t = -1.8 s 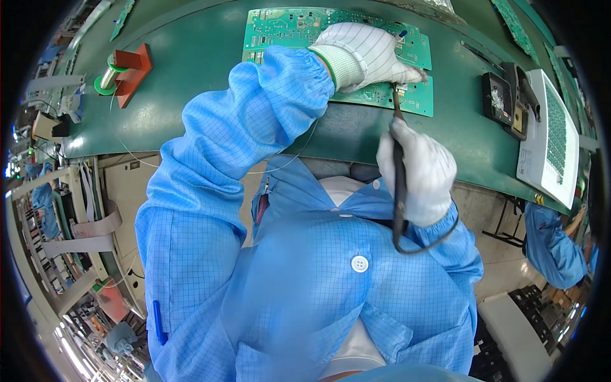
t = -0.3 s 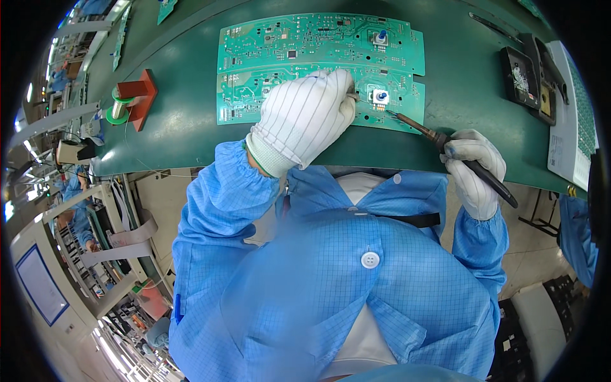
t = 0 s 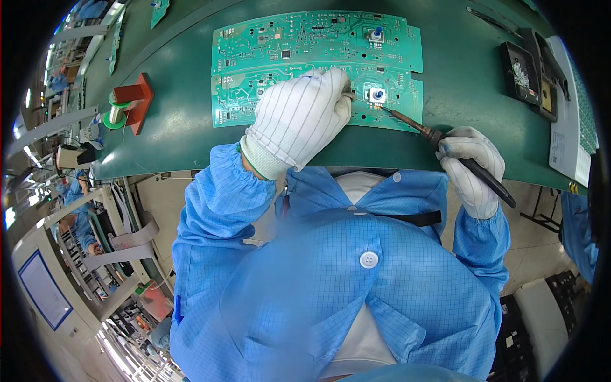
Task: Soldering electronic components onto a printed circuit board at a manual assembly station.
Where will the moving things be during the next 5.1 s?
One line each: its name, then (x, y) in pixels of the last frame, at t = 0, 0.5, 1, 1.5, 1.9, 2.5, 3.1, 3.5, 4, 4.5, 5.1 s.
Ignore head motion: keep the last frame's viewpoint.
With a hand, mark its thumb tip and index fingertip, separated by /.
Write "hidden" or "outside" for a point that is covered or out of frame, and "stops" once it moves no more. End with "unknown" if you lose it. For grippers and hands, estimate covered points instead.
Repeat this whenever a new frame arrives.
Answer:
black soldering iron: (449, 148) (447, 142) (444, 134) (437, 139) (432, 141) (428, 141) (423, 142) (418, 144) (419, 146) (550, 140) (520, 117)
thin solder wire: (356, 97) (354, 101) (356, 106) (357, 106) (357, 106) (360, 105) (359, 104) (360, 105) (365, 104) (432, 108) (235, 14)
left hand: (339, 94)/(335, 90) (337, 96)/(333, 92) (342, 106)/(336, 97) (343, 107)/(336, 99) (342, 107)/(335, 99) (345, 110)/(341, 98) (346, 110)/(339, 99) (346, 112)/(340, 100) (345, 111)/(348, 103) (415, 103)/(413, 96) (235, 14)/(235, 18)
right hand: (447, 160)/(447, 146) (439, 168)/(442, 154) (437, 171)/(442, 156) (430, 169)/(434, 158) (427, 170)/(430, 158) (426, 168)/(428, 158) (422, 169)/(424, 158) (424, 168)/(425, 160) (426, 166)/(427, 159) (538, 136)/(546, 126) (512, 108)/(516, 96)

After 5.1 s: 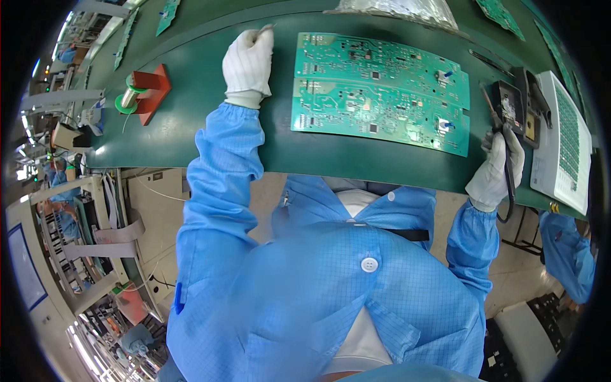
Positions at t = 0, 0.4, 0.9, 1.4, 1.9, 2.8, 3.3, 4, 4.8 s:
black soldering iron: (504, 143) (503, 137) (504, 137) (510, 132) (510, 134) (558, 136) (545, 115) stops
thin solder wire: (271, 27) (286, 27) (288, 24) (287, 29) (283, 48) (268, 52) (266, 54) (302, 64) (312, 71)
long green circuit board with knob: (387, 64) (387, 64) (385, 61) (387, 69) (393, 84) (402, 87) (401, 92) (404, 139) (396, 157)
long green circuit board with knob: (382, 115) (382, 115) (381, 114) (384, 123) (387, 141) (397, 144) (391, 146) (399, 113) (398, 120)
left hand: (272, 27)/(268, 30) (285, 37)/(277, 33) (303, 46)/(289, 43) (304, 67)/(292, 55) (302, 84)/(288, 70) (291, 84)/(277, 72) (293, 86)/(273, 76) (310, 95)/(296, 86) (320, 96)/(312, 81)
right hand: (498, 136)/(502, 127) (499, 136)/(503, 126) (501, 135)/(506, 126) (506, 137)/(511, 129) (507, 137)/(514, 129) (570, 151)/(566, 146) (483, 142)/(477, 144) (478, 140)/(480, 126) (470, 144)/(479, 128)

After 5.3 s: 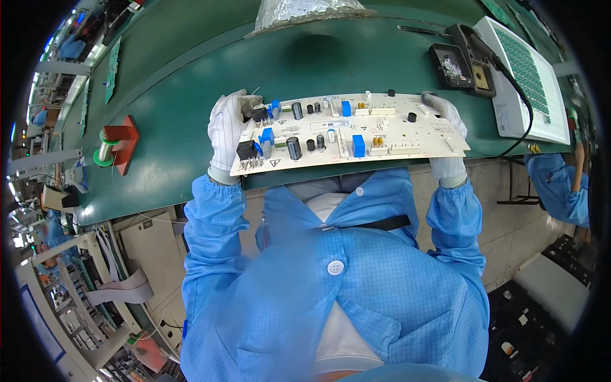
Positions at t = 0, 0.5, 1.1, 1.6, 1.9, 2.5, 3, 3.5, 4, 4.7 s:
thin solder wire: (254, 93) hidden (98, 115) (138, 60) (161, 79) (226, 131) (269, 160) (268, 146) (274, 149) (306, 152)
long green circuit board with knob: (348, 146) (368, 109) (123, 62) (166, 15) (144, 40) stops
long green circuit board with knob: (344, 109) (379, 98) hidden outside (227, 3) stops
green double circuit board panel: outside outside outside outside outside (461, 3) (367, 99) (305, 114) (301, 110) (301, 110)
left hand: (265, 114)/(249, 96) (69, 122)/(65, 144) unknown
right hand: (423, 114)/(427, 97) (483, 103)/(495, 83) unknown

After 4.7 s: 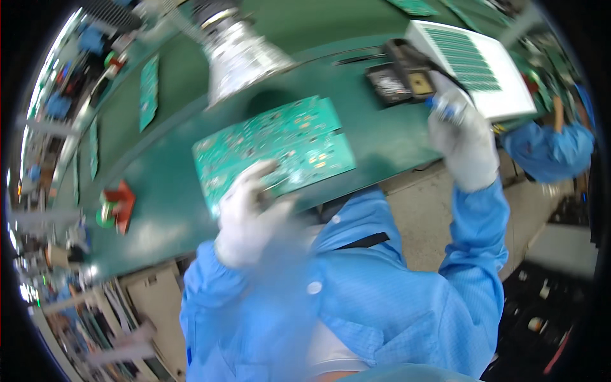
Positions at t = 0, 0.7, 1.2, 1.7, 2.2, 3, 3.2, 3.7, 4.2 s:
thin solder wire: (274, 185) (294, 152) (299, 133) (293, 130) (295, 131) (329, 152) (330, 152) (331, 154) (321, 152)
rotary encoder with blue shaft: (435, 104) (303, 166) (306, 117) (300, 120) (299, 120) (298, 116) (298, 116) (298, 115) (303, 123)
rotary encoder with blue shaft: (451, 114) (298, 170) (292, 150) (287, 144) (288, 145) (316, 159) stops
left hand: (295, 198)/(269, 189) (312, 168)/(285, 157) (306, 156)/(288, 148) (293, 150)/(283, 143) (290, 151)/(284, 142) (314, 163)/(317, 154) unknown
right hand: (458, 103)/(436, 104) (316, 162)/(308, 147) (311, 116)/(308, 106) (305, 121)/(302, 110) (305, 122)/(301, 111) (302, 121)/(303, 107) (303, 120)/(303, 107) (303, 120)/(303, 106) (437, 74)/(440, 72)

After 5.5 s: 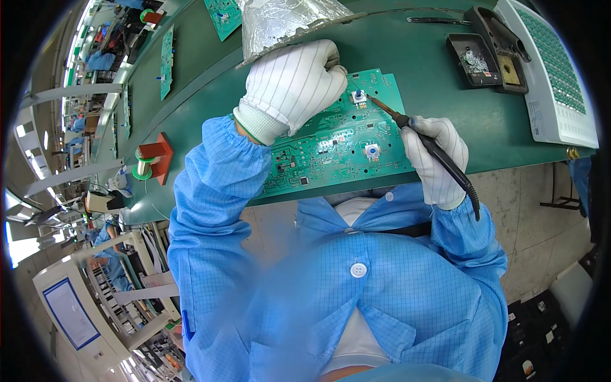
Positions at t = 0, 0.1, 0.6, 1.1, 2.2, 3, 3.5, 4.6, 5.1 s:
black soldering iron: (423, 138) (423, 140) (421, 139) (422, 138) (422, 141) (368, 179) (352, 173) stops
thin solder wire: (351, 79) (352, 80) (357, 77) (363, 81) (353, 75) (342, 97) (348, 97) (347, 99) (355, 85)
left hand: (335, 70)/(328, 65) (336, 69)/(329, 64) (341, 70)/(335, 65) (348, 73)/(342, 67) (368, 92)/(329, 86) (325, 96)/(318, 96) (331, 96)/(325, 93) (332, 100)/(330, 96) (339, 88)/(331, 89)
right hand: (405, 134)/(413, 127) (404, 134)/(413, 126) (404, 134)/(414, 124) (405, 134)/(414, 124) (407, 136)/(414, 126) (374, 151)/(375, 145) (363, 138)/(360, 133) (361, 139)/(360, 132) (365, 142)/(361, 135)

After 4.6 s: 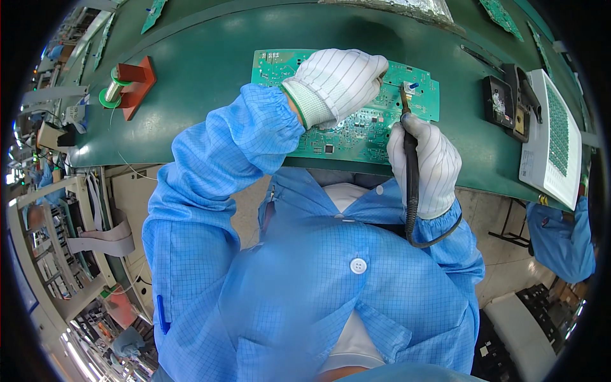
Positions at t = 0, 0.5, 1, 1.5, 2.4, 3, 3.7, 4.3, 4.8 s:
black soldering iron: (411, 153) (403, 154) (397, 154) (453, 161) (457, 146) (447, 143) (438, 145) (437, 147) (432, 148)
thin solder wire: (389, 83) (400, 74) (412, 58) (390, 57) (372, 93) (370, 92) (365, 93) (367, 99) (369, 99)
green double circuit board panel: (345, 106) (345, 106) (345, 106) (325, 109) stops
left hand: (375, 78)/(370, 73) (386, 70)/(372, 68) (428, 88)/(381, 57) (388, 84)/(360, 58) (359, 89)/(352, 82) (355, 85)/(351, 79) (350, 87)/(350, 82) (353, 101)/(350, 93) (354, 99)/(352, 93)
right hand: (399, 126)/(407, 119) (397, 130)/(403, 122) (395, 136)/(397, 124) (441, 147)/(450, 141) (449, 147)/(450, 136) (438, 150)/(440, 137) (431, 157)/(435, 140) (429, 159)/(432, 145) (423, 159)/(428, 146)

